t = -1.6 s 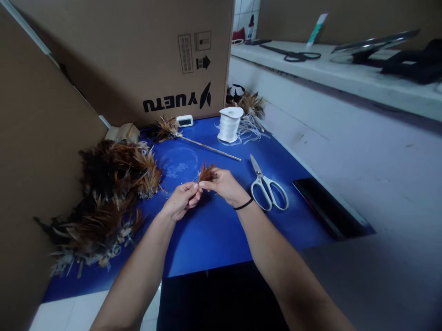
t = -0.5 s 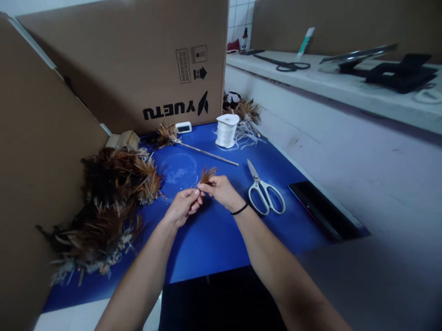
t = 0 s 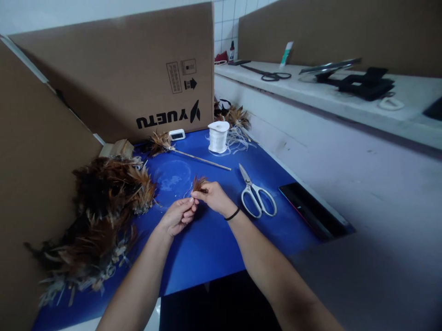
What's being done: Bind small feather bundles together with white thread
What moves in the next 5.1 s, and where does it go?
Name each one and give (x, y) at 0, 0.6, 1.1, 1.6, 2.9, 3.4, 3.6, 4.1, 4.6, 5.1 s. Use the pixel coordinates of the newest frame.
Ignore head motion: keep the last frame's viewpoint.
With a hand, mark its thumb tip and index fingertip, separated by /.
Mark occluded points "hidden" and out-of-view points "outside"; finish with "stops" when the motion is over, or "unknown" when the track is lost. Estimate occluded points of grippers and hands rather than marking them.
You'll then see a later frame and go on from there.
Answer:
tangle of loose white thread: (237, 139) (237, 139) (237, 139) (237, 139) (250, 160) (247, 160) (248, 160) (252, 158) stops
short strand of white thread: hidden hidden hidden hidden hidden hidden hidden hidden (267, 150) (266, 136)
right hand: (192, 193)/(197, 199) (192, 193)/(196, 199) (193, 195)/(199, 201) (219, 170)/(218, 160) (254, 163)/(256, 166) (256, 163)/(253, 165) (257, 159)/(256, 161) (265, 150)/(270, 150) (268, 148)/(272, 146) (271, 134)/(273, 135)

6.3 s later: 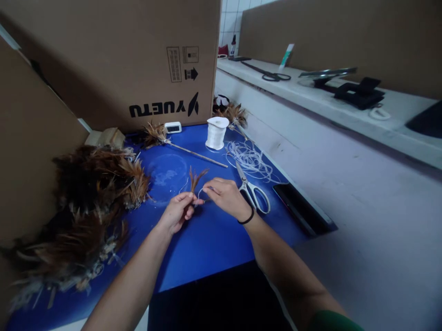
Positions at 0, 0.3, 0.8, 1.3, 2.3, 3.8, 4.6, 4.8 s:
small brown feather bundle: (194, 182) (196, 183) (196, 183) (201, 195) (200, 186) (196, 179) (198, 181) (199, 181)
left hand: (196, 192)/(195, 200) (198, 195)/(196, 201) (198, 195)/(197, 201) (199, 201)/(197, 213) (194, 196)/(194, 206) (193, 191)/(196, 198) stops
right hand: (206, 189)/(203, 191) (206, 189)/(203, 192) (207, 189)/(204, 191) (208, 195)/(206, 197) (201, 201)/(200, 206) (196, 198)/(194, 195) (198, 196)/(196, 201) (198, 196)/(198, 201)

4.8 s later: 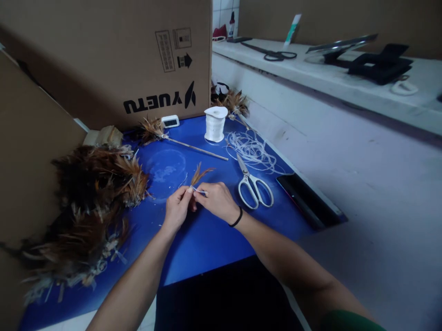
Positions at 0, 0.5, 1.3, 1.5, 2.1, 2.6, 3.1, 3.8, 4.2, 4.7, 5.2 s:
small brown feather bundle: (197, 177) (197, 176) (191, 175) (194, 176) (195, 190) (193, 176) (182, 174) (180, 172) (180, 172) (183, 172) (184, 172)
short strand of white thread: (198, 190) (196, 190) (192, 189) (192, 191) (193, 192) (189, 186) (185, 185) stops
left hand: (192, 189)/(196, 196) (192, 189)/(196, 194) (189, 187)/(193, 189) (190, 187)/(193, 191) (199, 196)/(199, 200) (187, 187)/(191, 190) (183, 184)/(186, 186) (182, 183)/(186, 183) (182, 183)/(186, 184) (183, 184)/(187, 186) (184, 184)/(187, 188)
right hand: (196, 192)/(196, 196) (196, 196)/(197, 200) (195, 194)/(198, 205) (197, 194)/(196, 199) (198, 190)/(199, 193) (193, 185)/(190, 187) (191, 189)/(187, 190) (188, 191)/(186, 194) (191, 187)/(190, 190) (192, 188)/(186, 187) (191, 191)/(184, 188)

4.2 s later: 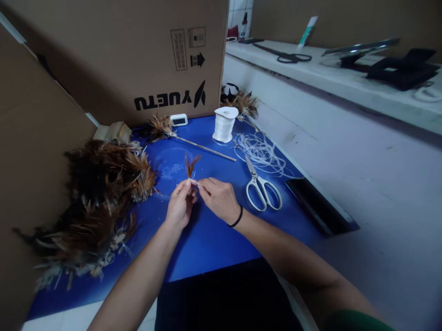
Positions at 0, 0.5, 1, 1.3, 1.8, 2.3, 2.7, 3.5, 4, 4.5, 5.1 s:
right hand: (201, 185)/(198, 188) (201, 186)/(195, 185) (200, 190)/(193, 186) (199, 190)/(193, 189) (201, 187)/(194, 177) (202, 187)/(193, 185) stops

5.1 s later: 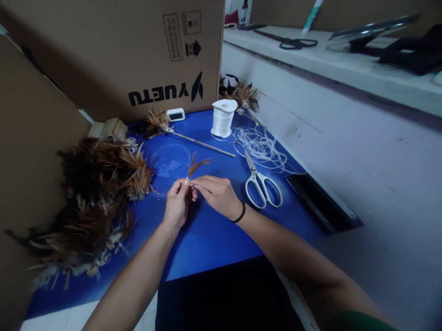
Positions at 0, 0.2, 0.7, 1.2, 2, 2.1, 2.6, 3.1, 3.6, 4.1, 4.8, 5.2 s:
small brown feather bundle: (193, 169) (193, 170) (196, 171) (199, 171) (199, 171) (199, 171) (199, 173) (201, 172) (201, 172) (207, 171) stops
short strand of white thread: (191, 182) (192, 181) (194, 182) (195, 183) (194, 183) (195, 182) (199, 182) (196, 182) (194, 182) (201, 183) (201, 185) (198, 183)
left hand: (189, 180)/(192, 185) (188, 180)/(192, 185) (191, 181)/(193, 187) (194, 183)/(196, 188) (194, 183)/(198, 189) (193, 183)/(197, 189) (191, 182)/(195, 190) (191, 183)/(196, 189) (192, 183)/(196, 189) (196, 186)/(198, 185) (201, 186)/(202, 194) (193, 183)/(194, 185)
right hand: (198, 185)/(188, 184) (198, 182)/(192, 178) (198, 182)/(196, 180) (197, 181)/(197, 185) (199, 182)/(196, 186) (200, 181)/(196, 185) (207, 186)/(202, 181) (201, 183)/(195, 186) (198, 180)/(195, 185) (202, 174)/(209, 183) (202, 178)/(207, 184) (200, 179)/(211, 186)

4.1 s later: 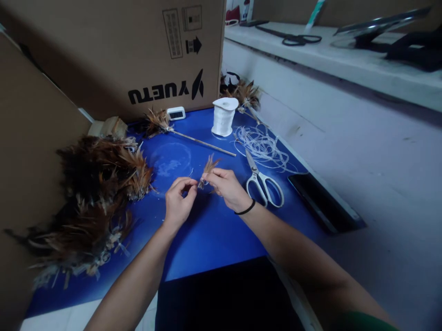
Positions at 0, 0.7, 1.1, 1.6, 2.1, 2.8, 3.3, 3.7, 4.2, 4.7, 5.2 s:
small brown feather bundle: (207, 170) (206, 172) (205, 172) (201, 173) (199, 174) (203, 177) (204, 173) (205, 173) (207, 172) (203, 175) (202, 179)
short strand of white thread: (201, 183) (201, 185) (198, 183) (194, 184) (193, 184) (192, 185) (194, 186) (198, 185) (199, 185) (194, 188) (193, 189)
left hand: (196, 186)/(198, 184) (200, 186)/(202, 193) (193, 182)/(193, 184) (190, 184)/(188, 186) (187, 186)/(186, 186) (185, 185)/(184, 185) (182, 179)/(184, 183) (196, 183)/(196, 191) (195, 185)/(193, 192) (191, 180)/(188, 188) (186, 181)/(185, 189)
right hand: (202, 174)/(208, 183) (202, 178)/(207, 184) (200, 178)/(211, 185) (199, 179)/(202, 186) (202, 183)/(200, 182) (201, 184)/(204, 189) (201, 183)/(202, 188) (201, 182)/(203, 188) (201, 181)/(206, 189) (198, 185)/(202, 193) (199, 187)/(202, 194)

